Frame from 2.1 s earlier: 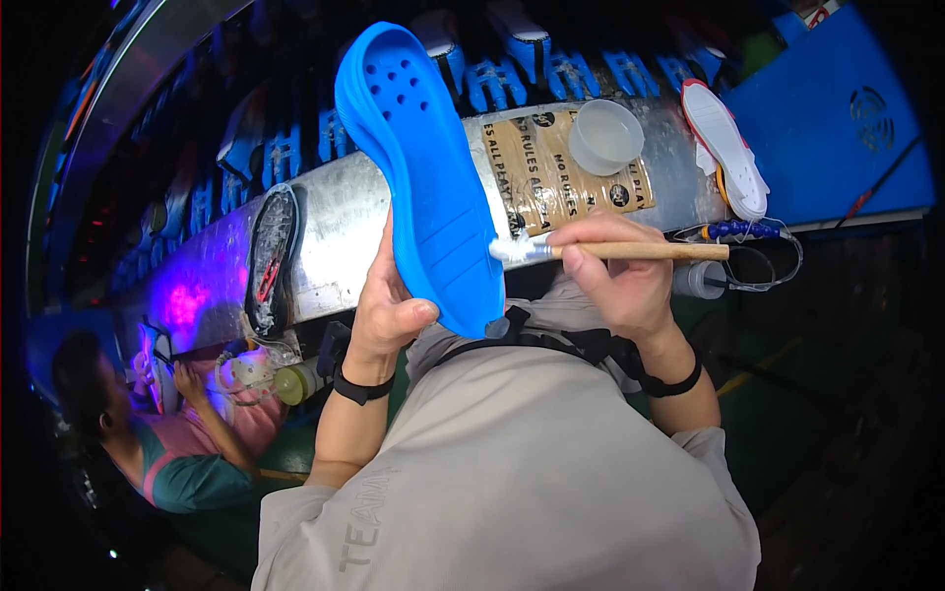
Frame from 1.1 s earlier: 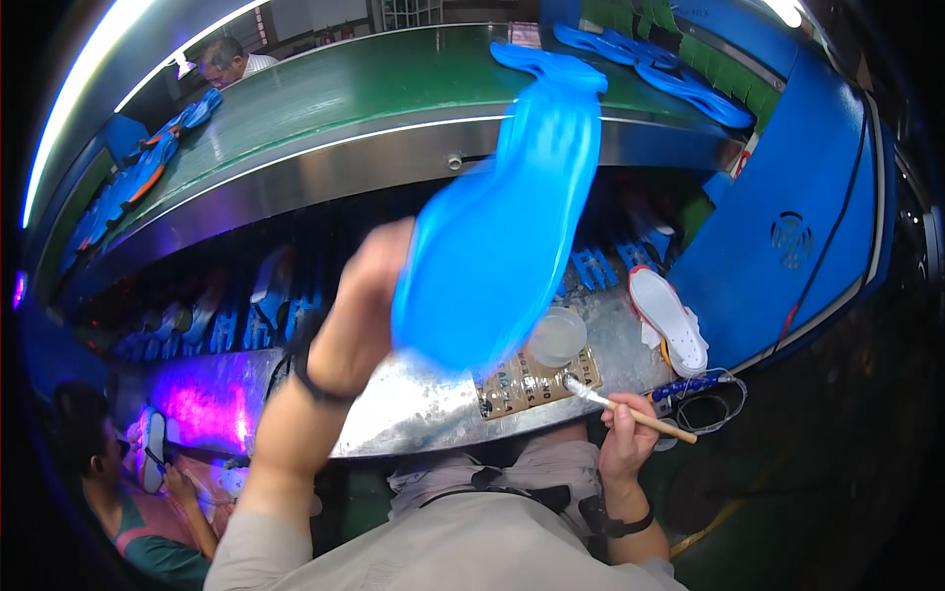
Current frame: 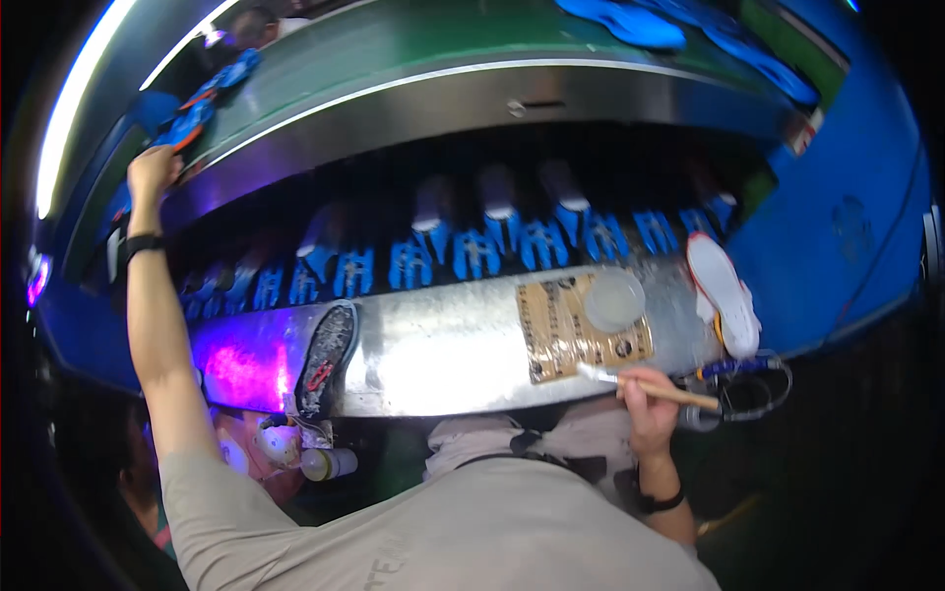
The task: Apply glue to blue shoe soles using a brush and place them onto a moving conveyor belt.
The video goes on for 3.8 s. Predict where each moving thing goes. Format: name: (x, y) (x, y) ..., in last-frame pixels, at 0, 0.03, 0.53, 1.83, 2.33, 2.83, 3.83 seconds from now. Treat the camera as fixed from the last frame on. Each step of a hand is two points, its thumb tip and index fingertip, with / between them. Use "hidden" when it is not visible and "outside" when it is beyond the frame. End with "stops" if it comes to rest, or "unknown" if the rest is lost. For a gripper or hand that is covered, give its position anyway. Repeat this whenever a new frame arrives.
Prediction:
wooden-handled glue brush: (650, 387) (652, 386) (649, 288) (619, 366) (601, 364) (603, 382) (616, 414)
blue shoe sole: (183, 130) (197, 121) (196, 127) (493, 350) (508, 356) (503, 346) (489, 319)
left hand: (178, 143)/(179, 153) (176, 141)/(178, 151) (186, 145)/(183, 164) (499, 422)/(495, 349) (512, 434)/(508, 351) (502, 422)/(503, 344) (498, 413)/(493, 330)
right hand: (630, 388)/(626, 379) (632, 382)/(629, 373) (634, 292)/(638, 291) (595, 361)/(591, 351) (574, 357)/(575, 348) (572, 376)/(572, 371) (582, 412)/(582, 408)

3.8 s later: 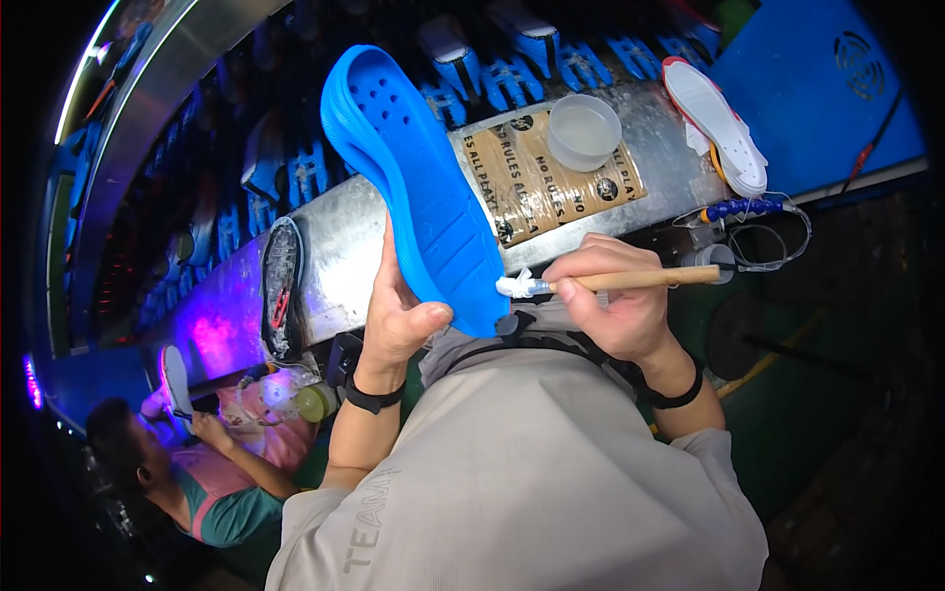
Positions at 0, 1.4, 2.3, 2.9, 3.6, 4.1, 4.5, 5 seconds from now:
wooden-handled glue brush: (610, 281) (587, 273) (685, 183) (662, 129) (572, 190) (584, 181) (578, 236) (579, 261)
blue shoe sole: hidden hidden (237, 260) (455, 277) (475, 272) (475, 280) (460, 255) (452, 255)
left hand: (449, 309)/(431, 203) (73, 176)/(81, 164) (121, 262)/(116, 240) (428, 309)/(449, 250) (440, 310)/(456, 240) (435, 318)/(462, 250) (434, 308)/(442, 229) (424, 302)/(431, 222)
right hand: (564, 284)/(562, 279) (560, 267)/(566, 259) (654, 176)/(654, 172) (628, 127)/(629, 125) (535, 195)/(526, 185) (546, 183)/(538, 174) (535, 242)/(531, 239) (533, 264)/(526, 259)

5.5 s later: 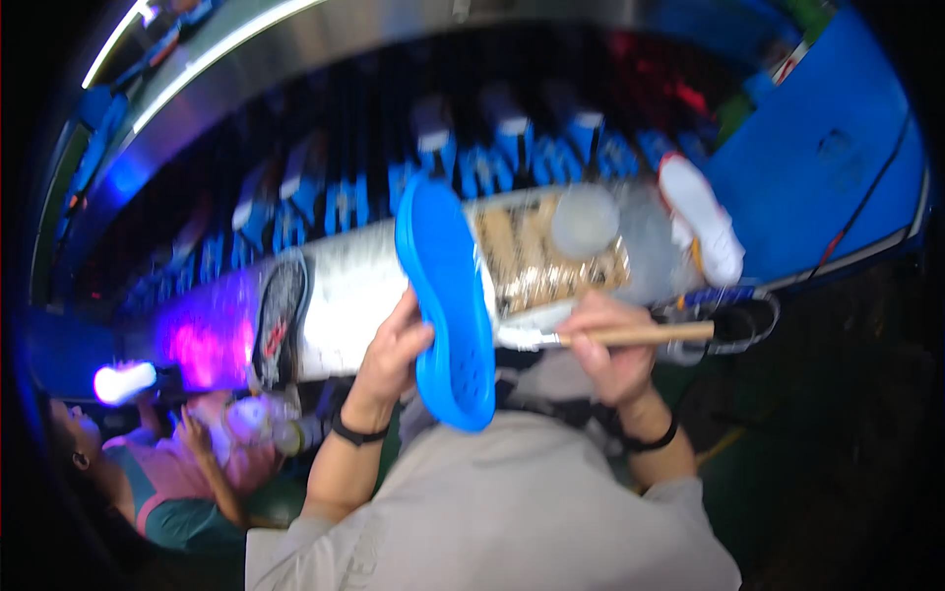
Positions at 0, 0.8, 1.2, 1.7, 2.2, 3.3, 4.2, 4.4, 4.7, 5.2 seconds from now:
wooden-handled glue brush: (608, 337) (654, 308) (629, 309) (657, 298) (624, 213) (571, 295) (566, 325) (568, 331) (569, 343) (664, 335)
blue shoe sole: (449, 303) outside outside hidden hidden hidden hidden hidden hidden hidden
blue shoe sole: hidden (183, 8) (207, 4) (194, 8) (182, 136) (458, 342) (453, 330) (450, 325) (445, 319) (477, 261)
left hand: (433, 327)/(440, 271) outside (200, 29)/(200, 27) (154, 11)/(135, 31) (69, 227)/(56, 222) (439, 373)/(461, 317) (436, 367)/(451, 304) unknown
right hand: (579, 338)/(570, 331) (644, 303)/(635, 295) (610, 307)/(603, 302) (619, 286)/(616, 278) (608, 219)/(611, 217) (539, 293)/(535, 285) (529, 326)/(523, 323) (531, 333)/(521, 328) (531, 341)/(523, 334) (639, 331)/(631, 318)

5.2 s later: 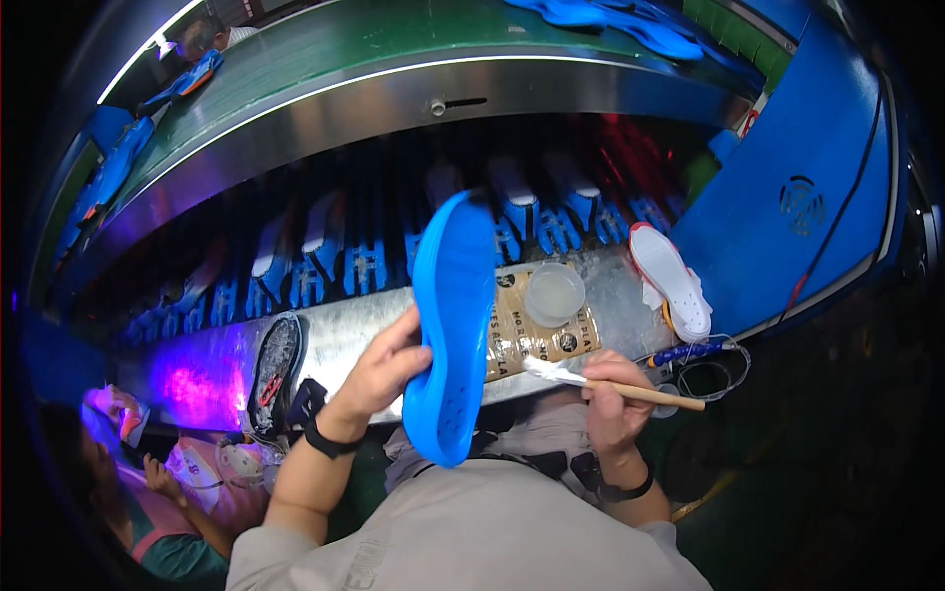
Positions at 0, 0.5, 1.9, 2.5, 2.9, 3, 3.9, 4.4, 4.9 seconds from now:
wooden-handled glue brush: (616, 387) (633, 370) (608, 292) (601, 285) (563, 325) (543, 337) (525, 356) (529, 396) (528, 412)
blue shoe sole: (452, 328) outside hidden hidden hidden hidden hidden hidden hidden
blue shoe sole: (193, 75) (193, 75) (216, 94) (401, 351) (420, 360) (424, 358) (429, 355) (412, 338) (398, 330)
left hand: (431, 347)/(445, 291) (374, 5)/(380, 8) (209, 102)/(185, 120) (377, 365)/(394, 354) (398, 406)/(431, 368) (407, 413)/(432, 364) (408, 419)/(438, 361) (401, 413)/(419, 346) (403, 421)/(413, 341)
right hand: (593, 385)/(586, 374) (625, 370)/(616, 360) (584, 294)/(586, 291) (579, 290)/(581, 290) (537, 326)/(533, 320) (520, 337)/(515, 330) (494, 359)/(490, 353) (493, 398)/(491, 393) (496, 408)/(491, 404)

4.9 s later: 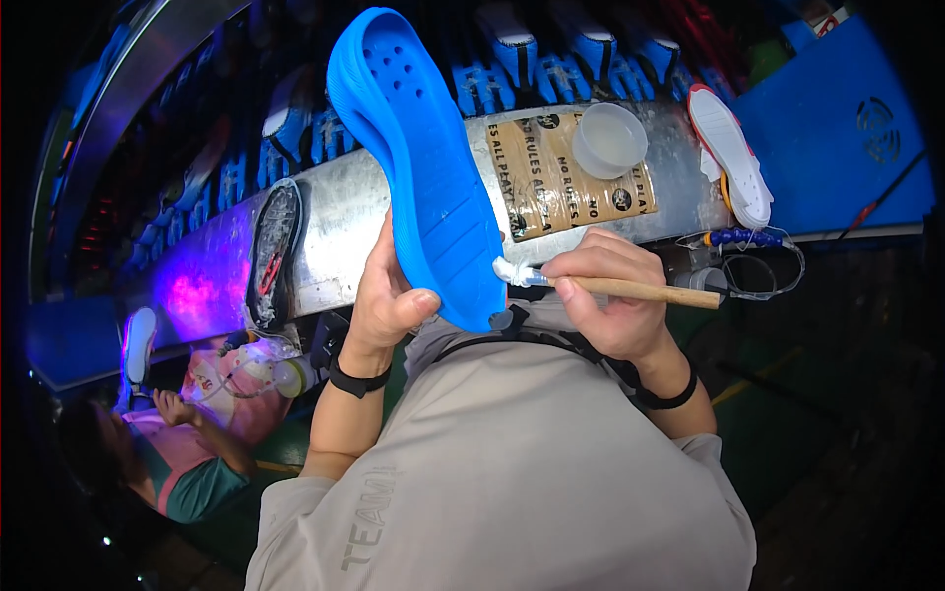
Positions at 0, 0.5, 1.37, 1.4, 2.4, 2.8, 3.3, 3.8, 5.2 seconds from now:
wooden-handled glue brush: (608, 285) (701, 264) (674, 272) (671, 270) (694, 156) (671, 134) (643, 197) (605, 237) (619, 282)
blue shoe sole: (425, 174) (497, 198) hidden hidden hidden hidden hidden hidden hidden
blue shoe sole: hidden hidden hidden hidden (109, 92) (407, 285) (476, 261) (475, 257) (468, 230)
left hand: (441, 298)/(446, 187) (447, 268)/(504, 216) unknown
right hand: (566, 278)/(560, 272) (681, 256)/(668, 244) (654, 272)/(644, 258) (652, 269)/(642, 257) (664, 151)/(663, 142) (649, 137)/(650, 136) (615, 190)/(608, 181) (568, 233)/(561, 226) (572, 283)/(568, 280)

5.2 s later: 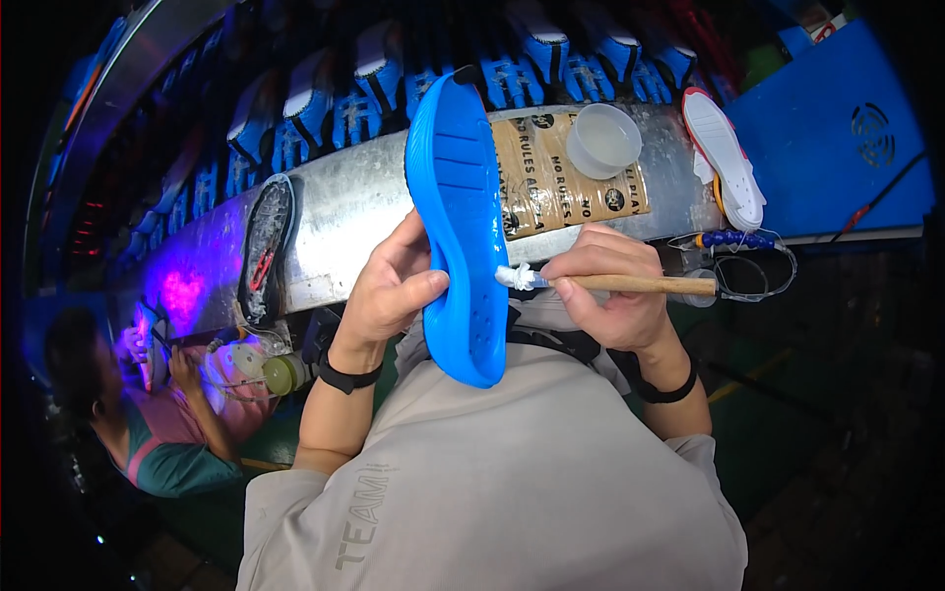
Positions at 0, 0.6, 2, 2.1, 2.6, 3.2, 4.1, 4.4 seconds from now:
wooden-handled glue brush: (608, 282) (698, 272) (675, 237) (697, 225) (640, 134) (660, 187) (605, 229) (616, 212)
blue shoe sole: (459, 229) outside hidden hidden hidden hidden hidden hidden
blue shoe sole: hidden hidden hidden hidden (307, 122) (468, 264) (464, 244) (470, 240)
left hand: (447, 277)/(457, 196) outside unknown
right hand: (561, 283)/(557, 279) (681, 272)/(670, 253) (651, 238)/(645, 226) (662, 208)/(659, 195) (625, 138)/(627, 138) (631, 180)/(624, 169) (567, 227)/(559, 219) (575, 210)/(568, 204)

